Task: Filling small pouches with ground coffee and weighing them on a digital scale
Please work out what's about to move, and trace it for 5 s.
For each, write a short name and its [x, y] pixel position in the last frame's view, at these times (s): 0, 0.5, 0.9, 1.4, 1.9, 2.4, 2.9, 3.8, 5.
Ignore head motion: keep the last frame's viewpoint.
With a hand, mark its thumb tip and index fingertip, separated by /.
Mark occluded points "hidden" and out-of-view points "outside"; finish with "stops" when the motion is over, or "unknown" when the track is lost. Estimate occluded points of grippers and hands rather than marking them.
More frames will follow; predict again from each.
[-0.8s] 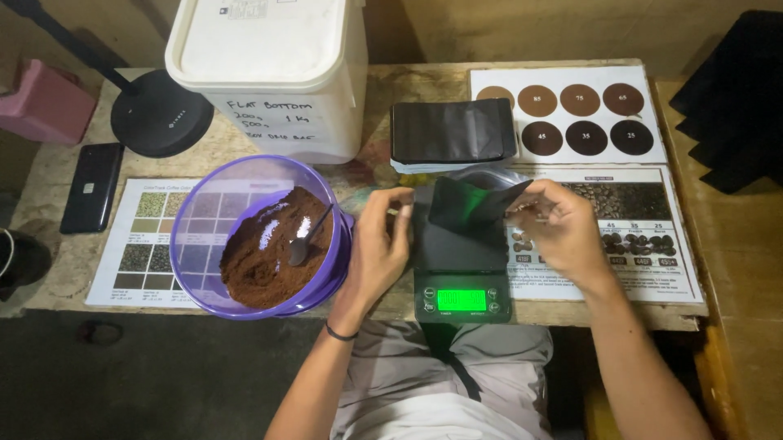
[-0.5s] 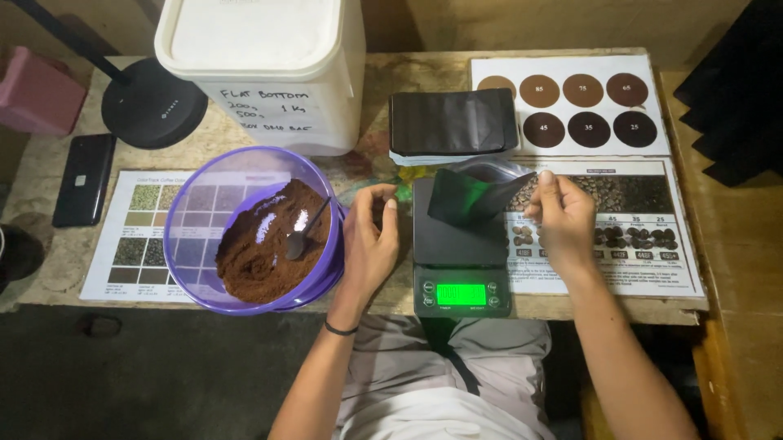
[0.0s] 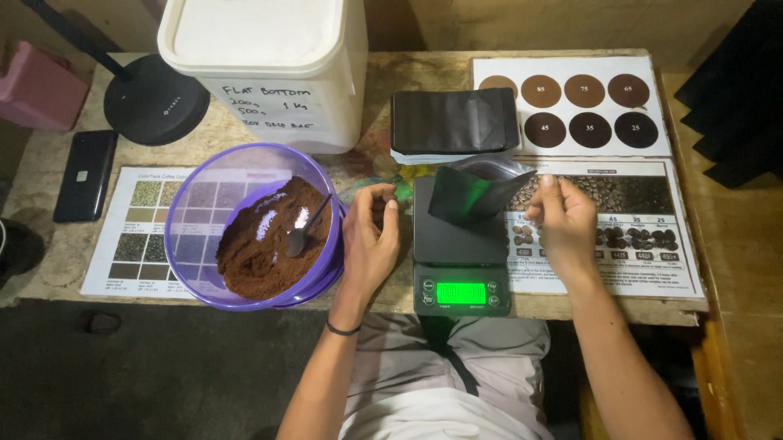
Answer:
small black pouch: [475, 192] [471, 191] [351, 266] [183, 351] [177, 339] [186, 323] [193, 319] [218, 342] [458, 191]
dark metal spoon: [303, 233] [303, 233] [303, 233] [295, 239] [256, 246] [231, 224] [171, 303] [264, 255] [288, 242]
left hand: [391, 204]/[393, 188] [495, 220]/[448, 146] [425, 271]/[353, 223] [240, 337]/[183, 322] [231, 331]/[177, 317] [235, 318]/[175, 315] [246, 314]/[180, 317] [276, 333]/[214, 317] [419, 204]/[425, 196]
right hand: [547, 178]/[530, 201] [526, 185]/[518, 186] [398, 267]/[391, 264] [295, 228]/[306, 218] [272, 221]/[248, 237] [243, 206]/[235, 202] [196, 285]/[171, 292] [277, 232]/[284, 235] [488, 201]/[482, 192]

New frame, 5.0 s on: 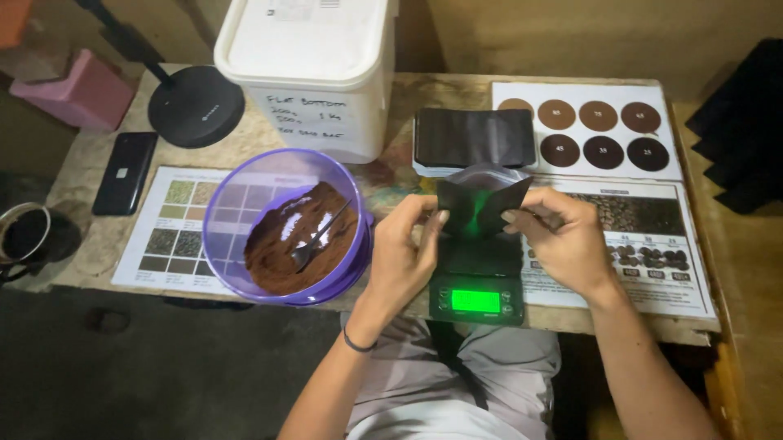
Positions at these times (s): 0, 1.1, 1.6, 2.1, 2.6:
small black pouch: [480, 202] [492, 209] [496, 205] [503, 215] [514, 236]
left hand: [441, 213]/[448, 206] [414, 213]/[419, 203] [425, 207]/[431, 188] [509, 218]/[496, 179] [519, 196]/[519, 199]
right hand: [506, 214]/[500, 205] [555, 196]/[543, 225] [566, 213]/[558, 193] [526, 220]/[534, 208] [541, 198]/[536, 210]

